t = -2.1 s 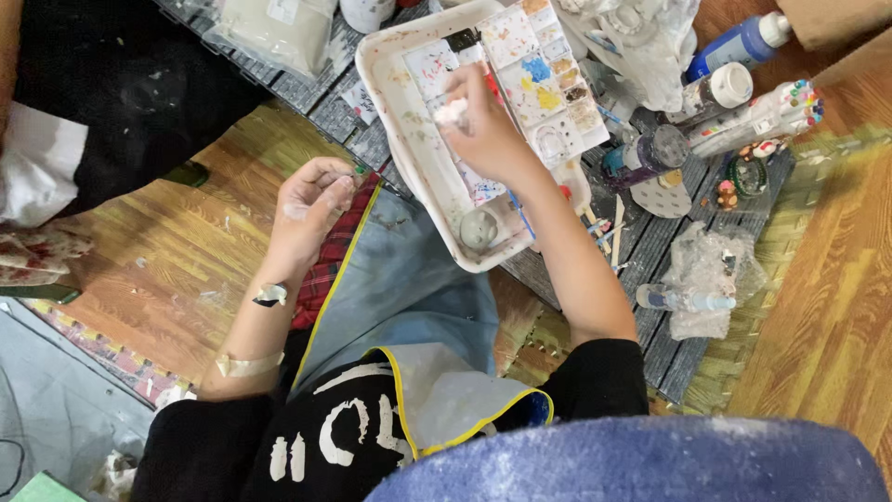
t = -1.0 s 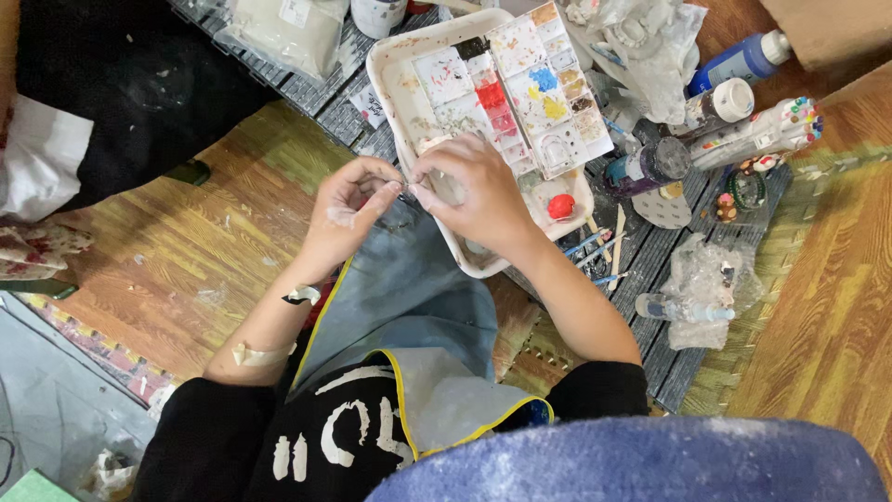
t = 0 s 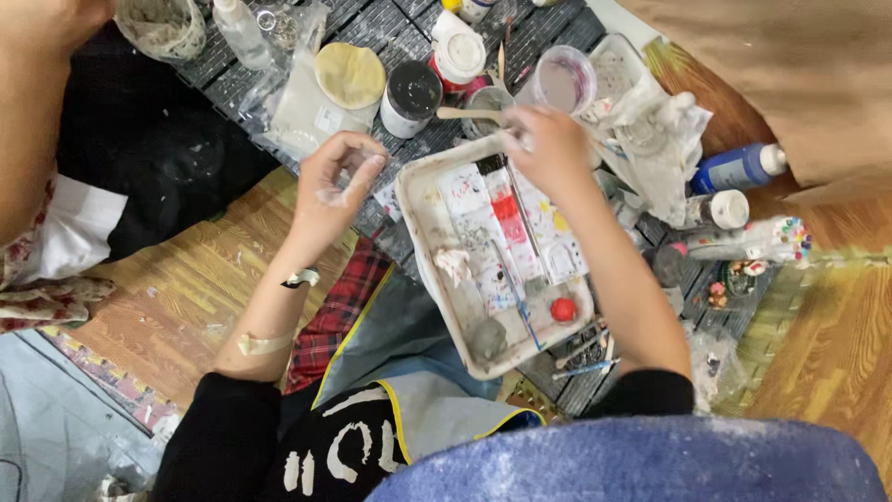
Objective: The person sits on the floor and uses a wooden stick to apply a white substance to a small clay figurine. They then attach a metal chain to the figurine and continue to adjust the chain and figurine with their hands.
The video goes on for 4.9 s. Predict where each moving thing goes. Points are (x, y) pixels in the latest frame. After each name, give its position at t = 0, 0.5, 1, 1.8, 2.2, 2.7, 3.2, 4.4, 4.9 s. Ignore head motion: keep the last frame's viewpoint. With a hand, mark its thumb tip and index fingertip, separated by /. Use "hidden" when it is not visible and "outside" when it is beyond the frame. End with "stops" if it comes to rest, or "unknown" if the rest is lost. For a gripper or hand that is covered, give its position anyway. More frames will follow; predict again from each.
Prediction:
wooden sculpting stick: (477, 114) (486, 94) (494, 78) (548, 114) (536, 138) (523, 144) (513, 148) (502, 153) (494, 155)
small metal eye pin: (386, 156) (401, 147) (422, 149) (441, 130) (460, 123) (455, 118) (453, 117) (448, 108) (446, 111)
left hand: (379, 160)/(379, 153) (393, 150)/(392, 144) (415, 156)/(414, 149) (434, 135)/(434, 128) (450, 126)/(446, 118) (444, 126)/(442, 115) (443, 124)/(440, 116) (438, 114)/(441, 111) (438, 118)/(441, 112)
right hand: (499, 135)/(505, 121) (479, 82)/(496, 75) (502, 75)/(516, 79) (599, 123)/(593, 130) (580, 164)/(582, 165) (564, 171)/(571, 171) (551, 181)/(566, 182) (529, 197)/(545, 203) (532, 199)/(544, 203)

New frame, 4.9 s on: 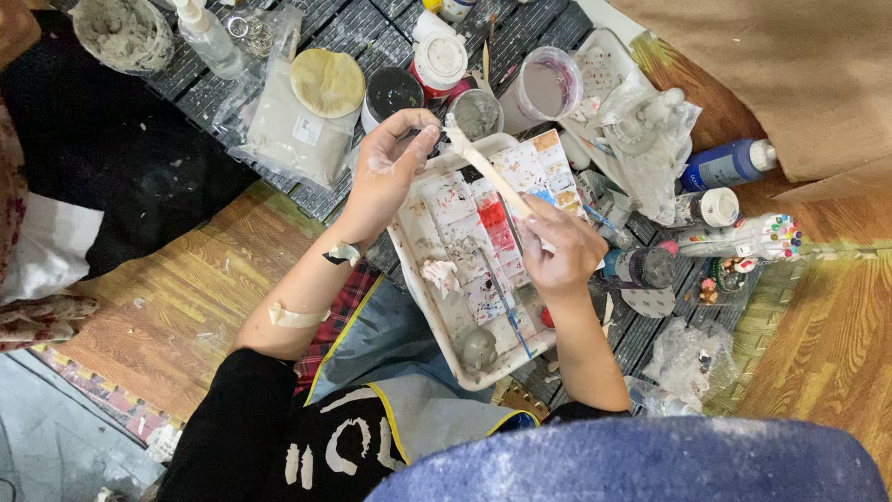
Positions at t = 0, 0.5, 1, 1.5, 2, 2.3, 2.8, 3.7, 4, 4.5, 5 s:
wooden sculpting stick: (493, 176) (529, 136) (502, 134) stops
small metal eye pin: (443, 128) (412, 147) (381, 185) (435, 260) (442, 277) (436, 271) (415, 255) (427, 231) (503, 328) (365, 229) (323, 212)
round yellow sponge: (328, 82) (328, 82) (328, 82) (328, 82) (328, 82) (328, 82) (328, 82) (328, 82) (330, 89) (334, 97) (336, 104)
left hand: (435, 135)/(439, 129) (404, 153)/(403, 144) (372, 188)/(371, 184) (428, 260)/(430, 251) (434, 277)/(435, 269) (428, 272)/(428, 264) (403, 254)/(406, 247) (421, 230)/(421, 227) (497, 324)/(499, 317) (359, 228)/(360, 224) (315, 212)/(314, 207)
right hand: (529, 215)/(541, 220) (537, 143)/(546, 139) (543, 173)/(551, 151) (537, 307)/(539, 302) (526, 308)/(523, 301) (511, 314)/(511, 307) (594, 326)/(601, 320) (679, 288)/(686, 287) (687, 421)/(691, 417) (494, 177)/(498, 169) (345, 118)/(338, 85)

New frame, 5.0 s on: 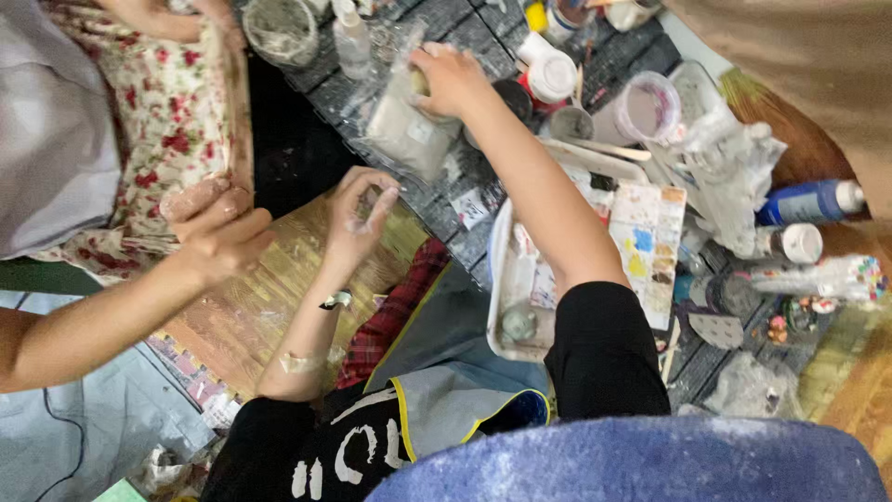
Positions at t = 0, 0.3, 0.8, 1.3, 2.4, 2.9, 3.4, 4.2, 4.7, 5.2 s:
small metal eye pin: (400, 191) (397, 181) (395, 169) (391, 167) (417, 214) (500, 259) (507, 262) (510, 256) stops
round yellow sponge: (420, 84) hidden hidden hidden (449, 58) stops
left hand: (393, 190)/(392, 185) (390, 183)/(387, 178) (389, 173)/(387, 168) (388, 171)/(385, 165) (408, 217)/(409, 213) (493, 263)/(493, 255) (498, 266)/(499, 258) (501, 256)/(501, 249) stops
right hand: (420, 98)/(416, 64) (441, 50)/(429, 52) (422, 52)/(418, 54) (423, 55)/(423, 59) (462, 202)/(467, 196) (527, 265)/(529, 254) (518, 266)/(538, 255) (517, 262)/(530, 253) (510, 264)/(528, 255) (510, 263)/(547, 248)

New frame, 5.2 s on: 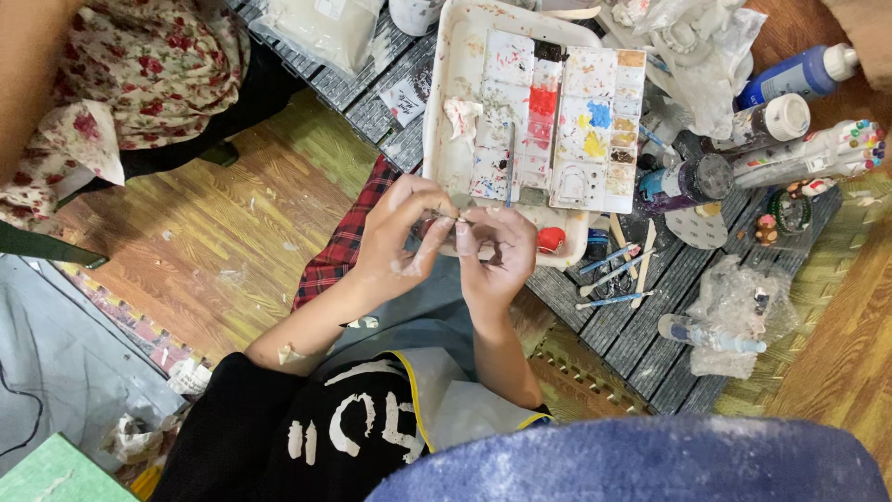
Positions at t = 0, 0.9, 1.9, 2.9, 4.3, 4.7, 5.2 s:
wooden sculpting stick: (571, 14) (571, 14) (571, 14) (578, 43) (606, 66) (602, 59) (602, 44)
small metal eye pin: (459, 218) (458, 218) (432, 107) (460, 46) (492, 28) (487, 20) (468, 31)
left hand: (447, 221)/(448, 208) (450, 222)/(448, 208) (423, 107)/(423, 98) (446, 47)/(446, 40) (483, 31)/(483, 20) (476, 22)/(480, 10) (456, 37)/(462, 34)
right hand: (461, 227)/(501, 208) (461, 223)/(469, 215) (617, 234)/(619, 224) (582, 43)/(587, 57) (631, 78)/(638, 90) (634, 71)/(641, 84) (631, 46)/(637, 64)

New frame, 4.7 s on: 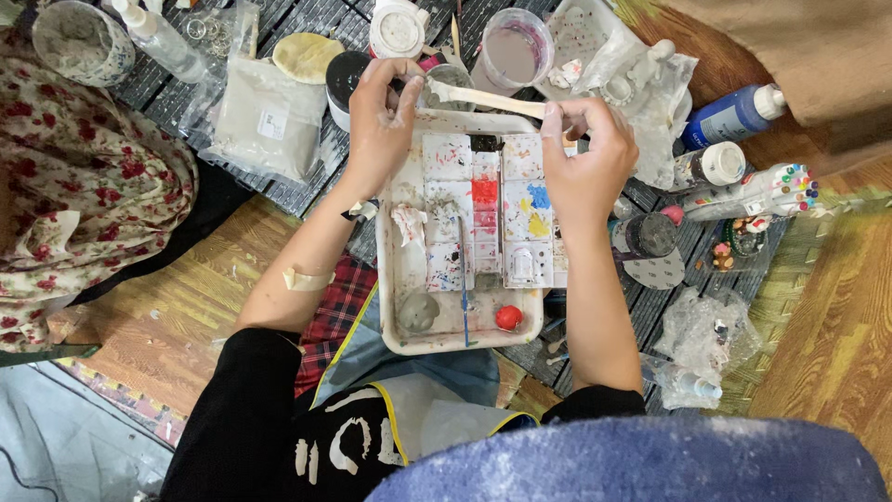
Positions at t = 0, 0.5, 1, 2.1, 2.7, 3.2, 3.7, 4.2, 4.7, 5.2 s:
small metal eye pin: (425, 79) (410, 90) (381, 215) (405, 251) hidden hidden hidden hidden (401, 258) (401, 254)
left hand: (416, 83)/(417, 73) (400, 96)/(406, 93) (377, 217)/(376, 206) (393, 263)/(400, 249) (390, 263)/(399, 250) (387, 267)/(405, 249) (392, 263)/(405, 252) (386, 267)/(407, 253) (393, 259)/(398, 252) (393, 254)/(401, 247)
right hand: (550, 107)/(559, 117) (550, 86)/(559, 100) (506, 111)/(533, 95) (522, 246)/(521, 239) stops

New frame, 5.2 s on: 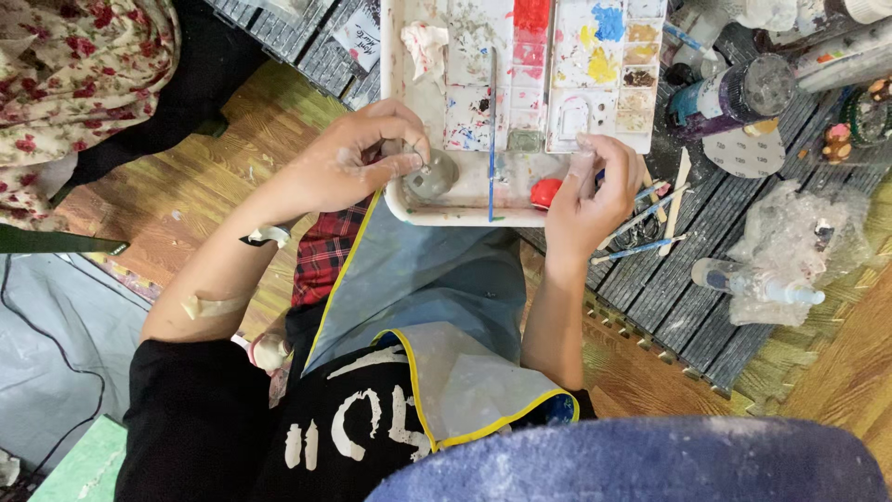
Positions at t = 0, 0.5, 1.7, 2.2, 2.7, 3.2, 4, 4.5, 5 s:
small metal eye pin: (425, 166) (437, 171) (442, 176) (437, 173) hidden hidden hidden hidden hidden
left hand: (416, 166)/(425, 157) (426, 174)/(433, 165) (431, 189)/(428, 135) (427, 179)/(419, 142) (427, 185)/(429, 138) (421, 168)/(418, 132) (431, 171)/(422, 141) (430, 169)/(413, 164) (429, 171)/(416, 170)
right hand: (583, 151)/(586, 139) (439, 183)/(450, 171) (450, 185)/(455, 176) (465, 187)/(478, 169) (549, 193)/(568, 181) (543, 212)/(553, 186) (540, 212)/(547, 181) (531, 206)/(535, 182) (523, 201)/(531, 182)

